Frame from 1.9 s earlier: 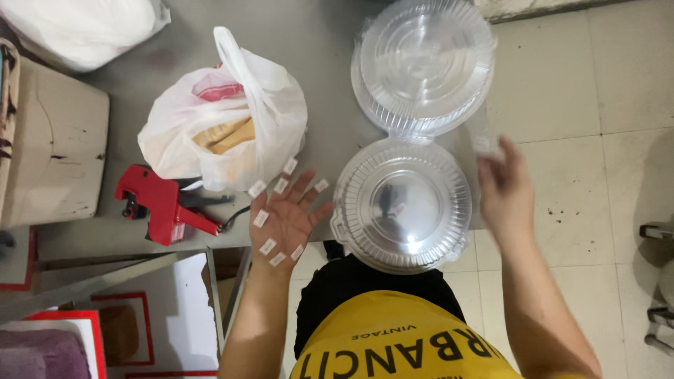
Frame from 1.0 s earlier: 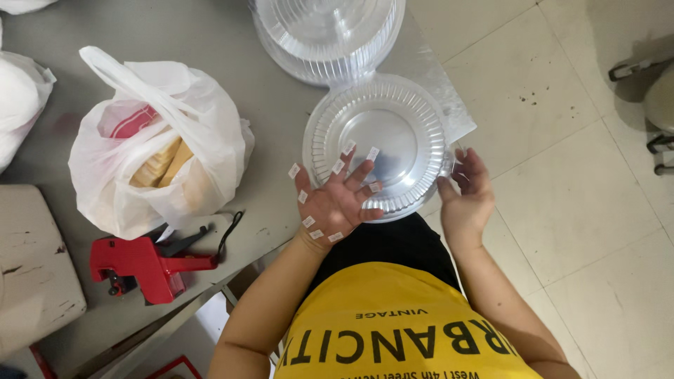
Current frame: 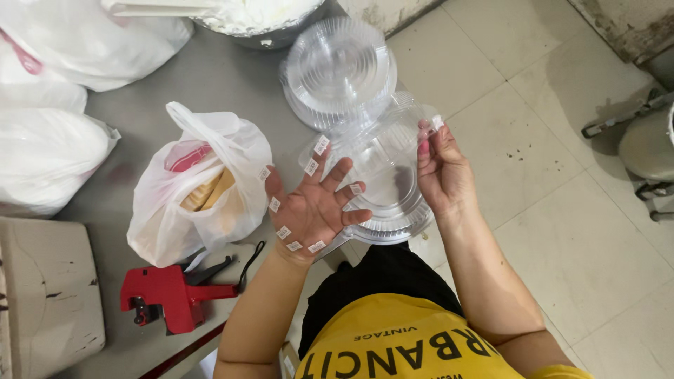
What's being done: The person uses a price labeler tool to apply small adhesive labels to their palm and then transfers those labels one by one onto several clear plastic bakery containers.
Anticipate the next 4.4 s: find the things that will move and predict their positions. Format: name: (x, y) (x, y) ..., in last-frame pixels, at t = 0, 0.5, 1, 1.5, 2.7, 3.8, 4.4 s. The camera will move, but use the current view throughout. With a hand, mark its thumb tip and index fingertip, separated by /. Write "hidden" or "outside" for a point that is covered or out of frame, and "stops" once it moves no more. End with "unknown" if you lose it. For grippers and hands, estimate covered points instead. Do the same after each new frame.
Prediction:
nested clear plastic clamshell containers: (374, 147) (372, 120) (362, 117) (373, 157) (382, 173) (379, 166) (377, 162)
bunch of small white price labels: (303, 202) (366, 209) (349, 159) (364, 180) (377, 204) (378, 198) (369, 196)
small white price label: (437, 123) (474, 106) hidden hidden (362, 164) (360, 158) hidden
left hand: (265, 170)/(327, 147) (370, 173)/(416, 176) (347, 117)/(394, 129) (379, 162)/(414, 163) (392, 173)/(427, 197) (391, 166)/(429, 189) (375, 154)/(422, 180)
right hand: (441, 132)/(435, 121) (445, 122)/(475, 103) (393, 193)/(399, 192) (444, 201)/(453, 185) (437, 216)/(447, 191) (432, 208)/(444, 188) (444, 194)/(444, 196)

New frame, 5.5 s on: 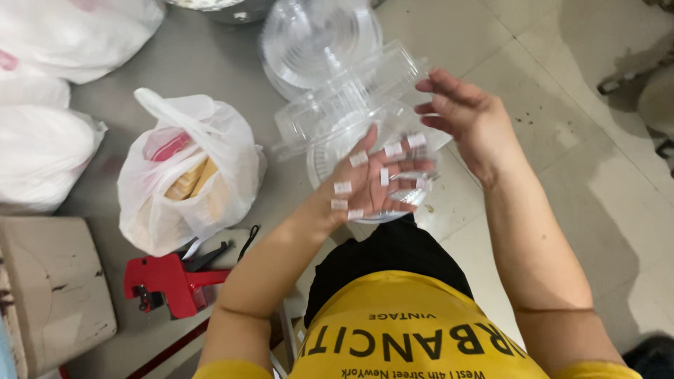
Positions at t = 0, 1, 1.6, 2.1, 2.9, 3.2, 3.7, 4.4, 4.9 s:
nested clear plastic clamshell containers: (353, 103) (346, 103) (339, 96) (358, 133) (355, 130) (359, 126) (354, 108) (360, 101) (367, 137)
bunch of small white price labels: (371, 177) (348, 147) (339, 141) (367, 189) (361, 184) (374, 199) (366, 194) (333, 161) (341, 205)
left hand: (372, 128)/(426, 150) (337, 94)/(394, 111) (328, 88)/(387, 101) (371, 149)/(416, 169) (367, 138)/(416, 156) (369, 147)/(434, 173) (365, 151)/(414, 164) (341, 130)/(378, 118) (364, 165)/(406, 182)
right hand: (442, 99)/(433, 81) (433, 147)/(424, 144) (402, 140)/(407, 129) (415, 177)/(430, 152) (425, 167)/(427, 163) (448, 135)/(438, 138) (447, 106)/(433, 93) (409, 139)/(410, 135) (443, 158)/(450, 145)

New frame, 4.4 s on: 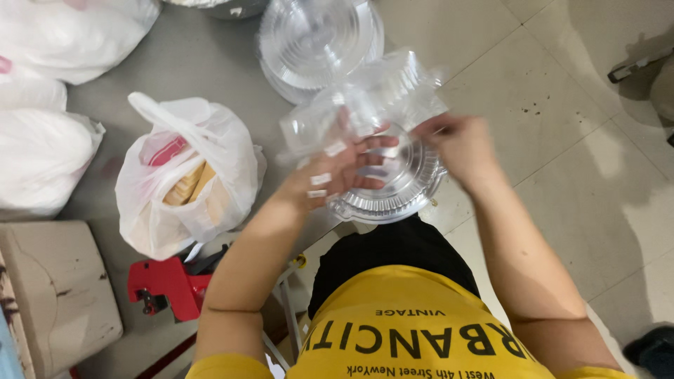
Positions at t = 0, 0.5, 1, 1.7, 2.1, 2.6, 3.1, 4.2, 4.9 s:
nested clear plastic clamshell containers: (363, 105) (370, 139) (371, 141) (375, 140) (375, 139) (380, 139) (371, 140) (357, 102) (361, 105)
bunch of small white price labels: (337, 168) (346, 211) (352, 211) (357, 211) (356, 208) (356, 212) (353, 211) (361, 182) (339, 167)
left hand: (345, 138)/(382, 120) (368, 169)/(412, 185) (374, 167)/(419, 190) (374, 159)/(420, 184) (369, 156)/(421, 181) (389, 180)/(423, 188) (379, 171)/(417, 182) (369, 137)/(414, 145) (356, 138)/(383, 130)
right hand: (414, 140)/(414, 136) (448, 157)/(455, 143) (434, 169)/(443, 154) (436, 165)/(443, 152) (435, 166)/(445, 149) (443, 168)/(446, 159) (441, 158)/(446, 151) (439, 105)/(435, 86) (392, 128)/(391, 123)

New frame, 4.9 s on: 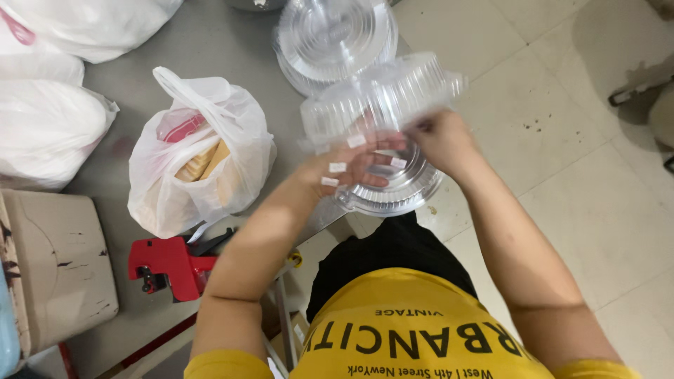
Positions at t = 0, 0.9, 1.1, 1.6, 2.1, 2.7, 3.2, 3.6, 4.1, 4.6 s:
nested clear plastic clamshell containers: (377, 103) (382, 140) (382, 140) (382, 138) (381, 136) (362, 118) (367, 117) (367, 117) (374, 108) (370, 99)
bunch of small white price labels: (350, 163) (356, 214) (357, 213) (359, 212) (354, 209) (325, 186) (334, 191) (342, 191) (364, 221) (336, 176)
left hand: (369, 135)/(396, 130) (386, 183)/(413, 211) (389, 181)/(415, 209) (387, 179)/(417, 205) (381, 174)/(415, 201) (343, 120)/(398, 168) (359, 134)/(406, 179) (367, 139)/(411, 177) (404, 183)/(433, 204) (345, 112)/(393, 127)
right hand: (404, 130)/(404, 125) (441, 173)/(450, 153) (441, 172)/(447, 155) (441, 170)/(449, 153) (445, 165)/(451, 156) (454, 139)/(447, 135) (439, 149)/(453, 126) (444, 161)/(432, 153) (455, 105)/(446, 113) (415, 156)/(414, 150)

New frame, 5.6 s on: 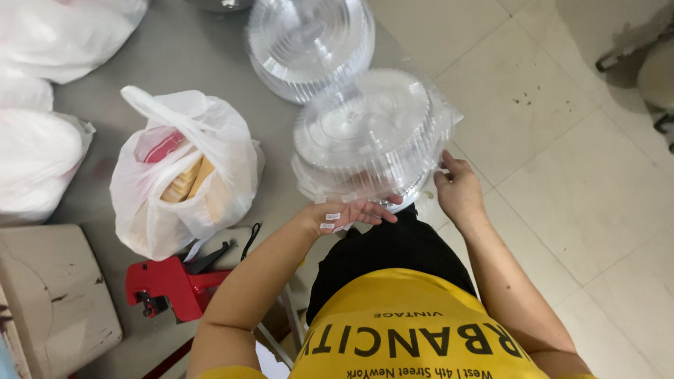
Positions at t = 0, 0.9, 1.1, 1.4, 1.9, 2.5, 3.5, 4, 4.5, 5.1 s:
nested clear plastic clamshell containers: (371, 134) (367, 127) (372, 118) (357, 100) (354, 102) (361, 102) (368, 131) (356, 115) (358, 108) (361, 101)
bunch of small white price labels: (333, 217) (336, 218) (351, 243) (346, 184) (344, 178) (333, 164) (335, 210) (365, 216) (368, 175) (371, 165)
left hand: (361, 198)/(393, 187) (367, 187)/(407, 189) (400, 192)/(435, 215) (365, 133)/(406, 137) (360, 169)/(378, 137) (368, 131)/(364, 118) (392, 196)/(400, 197) (415, 186)/(424, 181) (394, 140)/(395, 133) (380, 124)/(375, 107)
right hand: (437, 174)/(443, 152) (445, 143)/(447, 144) (465, 103)/(447, 104) (456, 91)/(443, 83) (375, 155)/(372, 151) (375, 145)/(377, 145) (439, 152)/(440, 154) (458, 104)/(444, 101) (384, 181)/(385, 169) (389, 177)/(392, 176)

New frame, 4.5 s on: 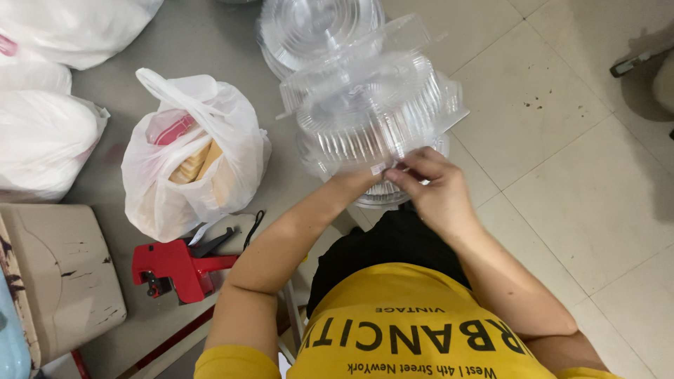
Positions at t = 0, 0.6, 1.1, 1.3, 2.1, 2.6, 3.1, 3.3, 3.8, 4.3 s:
nested clear plastic clamshell containers: (371, 100) (374, 94) (375, 95) (371, 94) (369, 95) (374, 97) (381, 97) (384, 97) (372, 106) (379, 123)
bunch of small white price labels: (377, 168) (380, 159) (379, 154) (377, 157) hidden hidden hidden hidden hidden hidden
left hand: (405, 134)/(406, 127) (392, 117)/(387, 100) (384, 119)/(380, 100) (385, 120)/(380, 101) (393, 116)/(387, 99) (392, 116)/(387, 102) (390, 116)/(384, 104) (385, 117)/(380, 108) (412, 152)/(404, 143) (427, 168)/(430, 159)
right hand: (393, 174)/(395, 162) (399, 170)/(402, 169) (390, 166)/(387, 156) (387, 162)/(383, 163) (389, 164)/(376, 169) (397, 164)/(390, 172) (379, 146)/(386, 142) (378, 137)/(386, 99) (453, 156)/(461, 142) (441, 163)/(454, 142)

